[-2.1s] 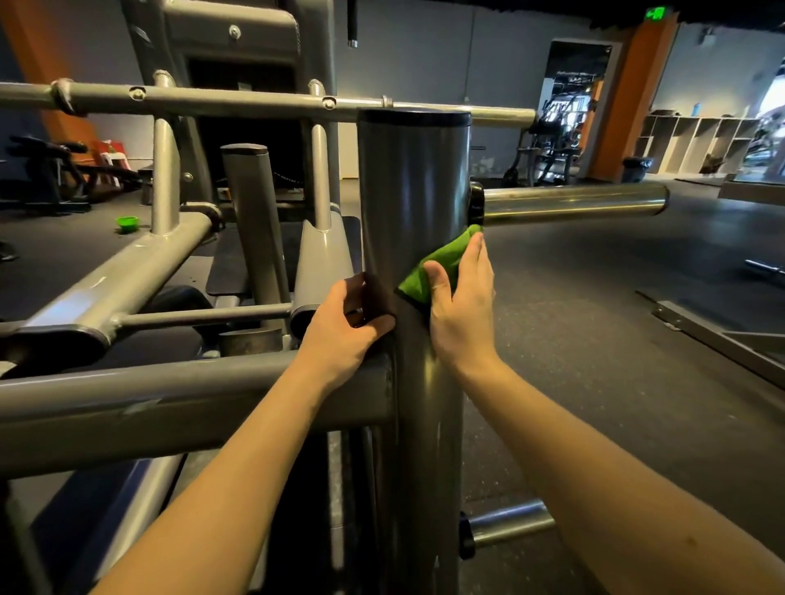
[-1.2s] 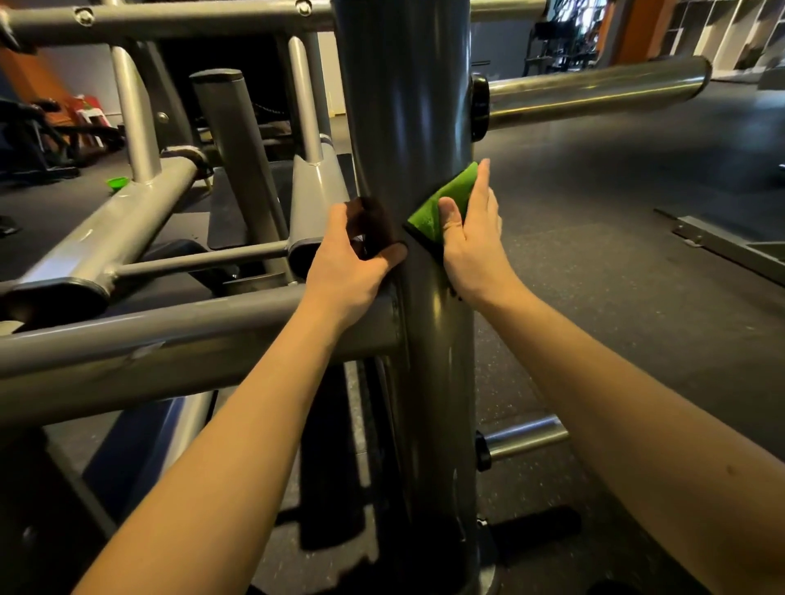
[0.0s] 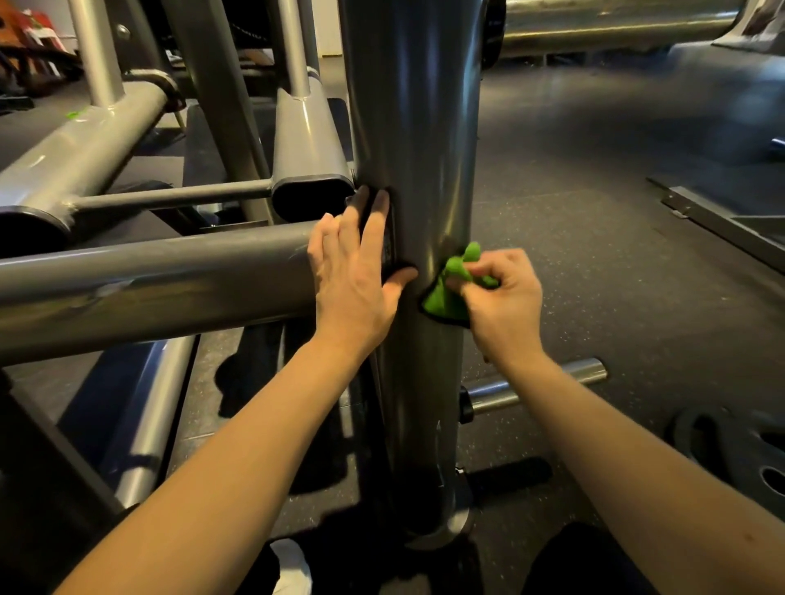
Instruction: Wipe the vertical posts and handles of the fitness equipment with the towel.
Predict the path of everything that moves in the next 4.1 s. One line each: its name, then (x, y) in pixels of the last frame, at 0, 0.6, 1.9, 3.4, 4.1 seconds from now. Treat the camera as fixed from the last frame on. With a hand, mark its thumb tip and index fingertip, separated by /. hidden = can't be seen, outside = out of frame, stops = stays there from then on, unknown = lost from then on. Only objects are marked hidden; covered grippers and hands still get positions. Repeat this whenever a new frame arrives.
green towel: (454, 285) (443, 278) (465, 271) (456, 386) (446, 427)
left hand: (406, 266)/(373, 204) (405, 265)/(372, 201) (410, 346)/(401, 308) (418, 359)/(372, 309) (424, 379)/(372, 330)
right hand: (459, 281)/(465, 279) (446, 278)/(452, 277) (462, 270)/(492, 235) (455, 385)/(451, 381) (451, 424)/(456, 416)

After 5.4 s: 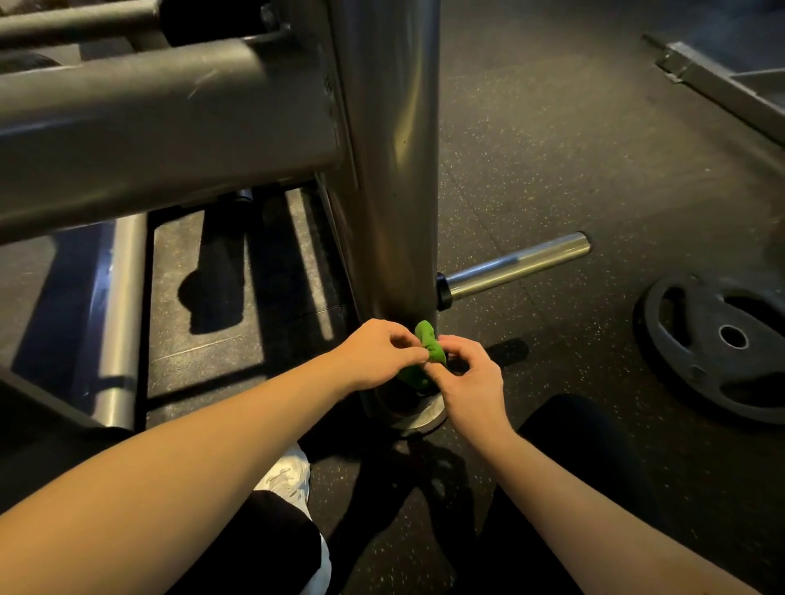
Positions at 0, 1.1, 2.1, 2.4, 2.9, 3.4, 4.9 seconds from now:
green towel: (427, 352) (474, 315) (413, 318) (408, 363) (421, 356) (434, 366) (427, 381)
left hand: (429, 350)/(429, 351) (396, 299)/(355, 295) (397, 290)/(353, 256) (401, 289)/(356, 260) (414, 307)/(361, 278) (407, 318)/(363, 287) (405, 320)/(363, 288)
right hand: (426, 363)/(430, 343) (466, 310)/(475, 308) (425, 323)/(426, 318) (419, 360)/(422, 357) (429, 357)/(431, 345) (445, 367)/(425, 370) (442, 380)/(436, 383)

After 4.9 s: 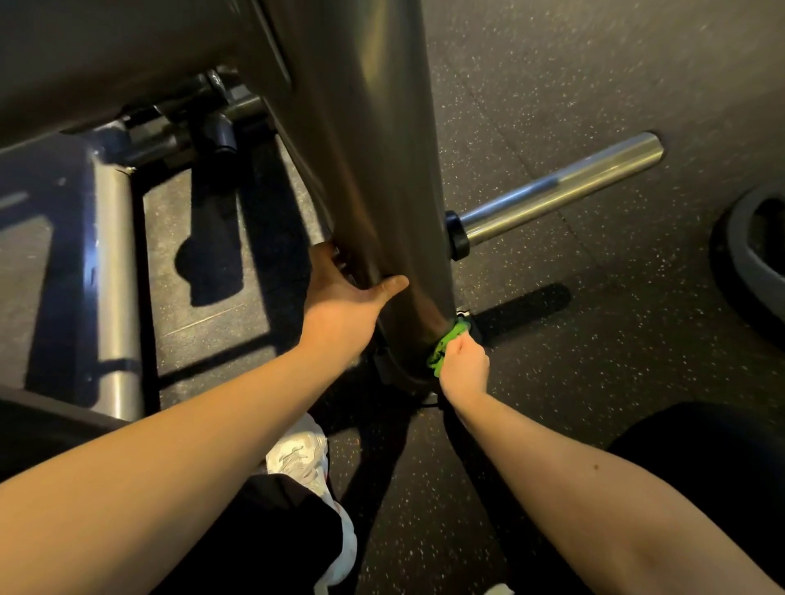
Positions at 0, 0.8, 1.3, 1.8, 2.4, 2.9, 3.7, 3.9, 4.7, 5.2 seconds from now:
green towel: (448, 343) (449, 328) (449, 356) (420, 334) (407, 345) (397, 258) (368, 220) (364, 222) outside hidden
left hand: (406, 278)/(349, 242) (406, 280)/(349, 249) (406, 281)/(351, 245) (409, 277)/(348, 248) (397, 281)/(346, 257) (378, 201)/(375, 263) (361, 191)/(353, 205) (353, 166)/(337, 186) outside unknown
right hand: (464, 342)/(459, 344) (459, 333)/(467, 306) (454, 366)/(467, 330) (430, 334)/(439, 317) (419, 344)/(431, 337) (410, 238)/(430, 260) (393, 202)/(381, 179) (397, 178)/(382, 192) outside unknown

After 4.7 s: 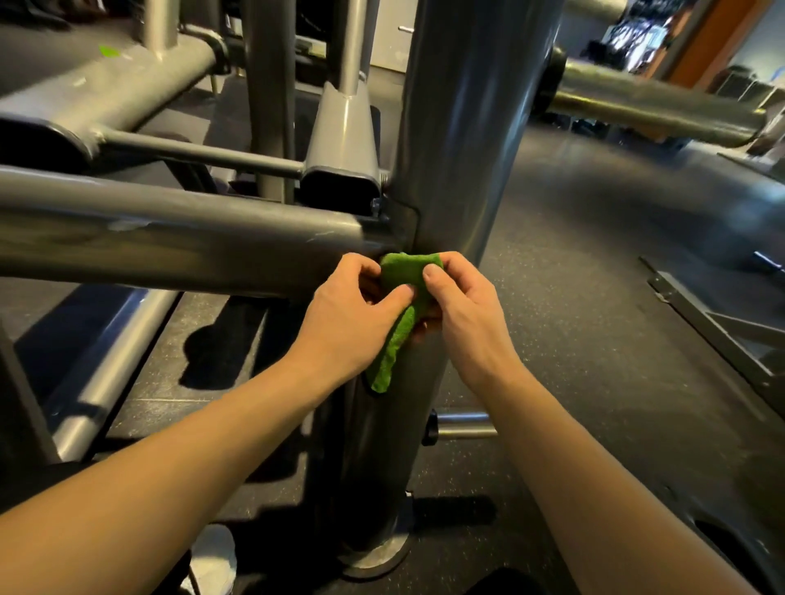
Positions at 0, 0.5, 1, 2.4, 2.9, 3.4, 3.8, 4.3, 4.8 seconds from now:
green towel: (401, 309) (425, 116) outside (443, 124) (432, 167) (419, 186) (405, 147) (395, 207) (387, 271)
left hand: (410, 285)/(388, 271) (413, 77)/(409, 68) (455, 25)/(448, 11) (455, 136)/(424, 78) (443, 175)/(428, 139) (430, 186)/(435, 182) (409, 125)/(412, 159) (409, 221)/(415, 190) (395, 306)/(406, 262)
right hand: (431, 269)/(411, 275) (524, 72)/(522, 43) (528, 4)/outside (532, 20)/outside (515, 63)/(546, 12) (470, 208)/(499, 156) (461, 225)/(493, 172) (452, 254)/(496, 202) (446, 268)/(491, 211)

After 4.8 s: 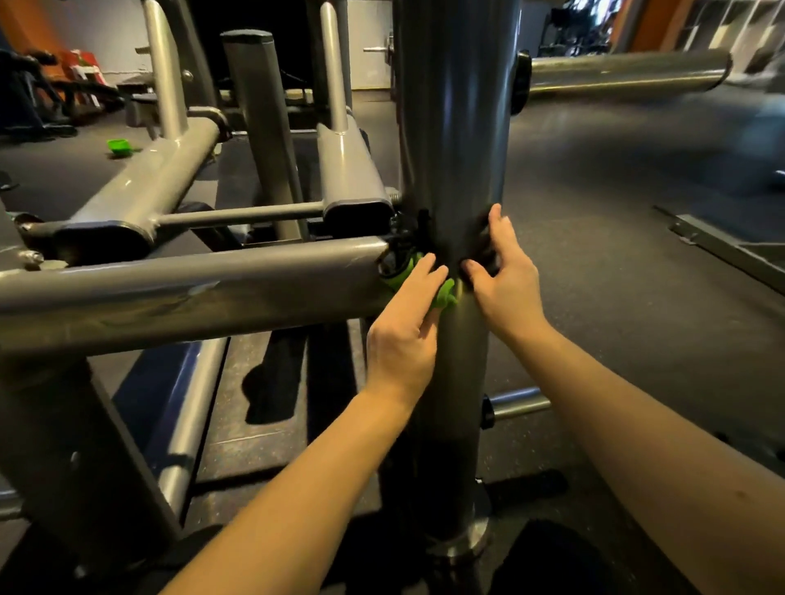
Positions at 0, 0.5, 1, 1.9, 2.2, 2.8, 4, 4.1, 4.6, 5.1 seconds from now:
green towel: (420, 280) (421, 345) (418, 342) (417, 347) (419, 352) (415, 421) (425, 494) (430, 508) (415, 485) (420, 502)
left hand: (432, 309)/(434, 269) (423, 364)/(424, 322) (422, 347)/(412, 331) (423, 354)/(411, 337) (433, 366)/(413, 342) (419, 420)/(412, 415) (419, 485)/(412, 475) (421, 504)/(411, 492) (411, 482)/(410, 476) (414, 472)/(415, 473)
right hand: (468, 266)/(497, 208) (461, 287)/(502, 246) (448, 339)/(497, 303) (462, 365)/(471, 354) (459, 382)/(488, 375) (451, 403)/(490, 384) (446, 436)/(492, 410) (447, 440)/(489, 412) (438, 443)/(484, 422) (425, 459)/(429, 486)

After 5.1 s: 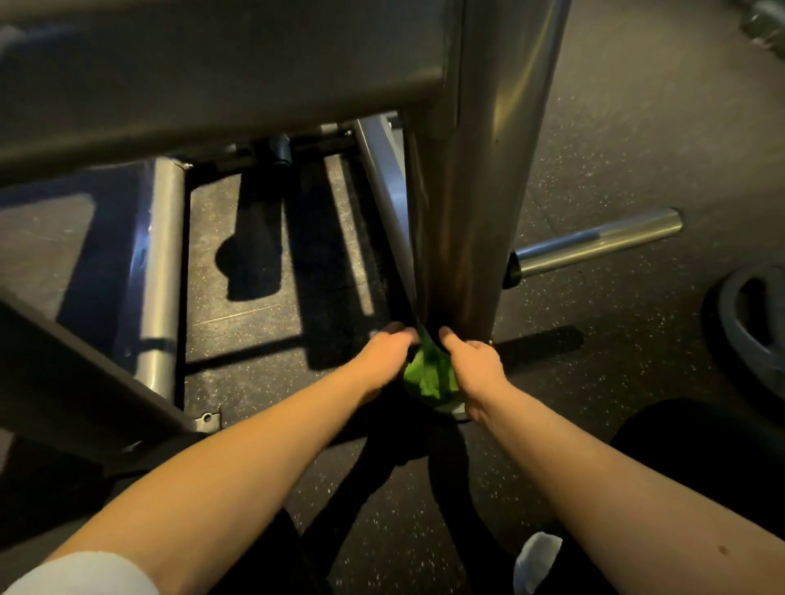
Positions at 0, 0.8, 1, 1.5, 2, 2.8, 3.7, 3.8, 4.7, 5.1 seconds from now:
green towel: (430, 369) (425, 58) outside outside outside (392, 20) (189, 5) outside outside outside
left hand: (422, 339)/(423, 340) (273, 13)/(277, 0) outside outside outside outside outside outside outside outside
right hand: (435, 324)/(440, 352) (470, 66)/outside outside (246, 5)/outside outside (409, 71)/(388, 44) (202, 95)/(166, 9) (265, 48)/outside outside outside

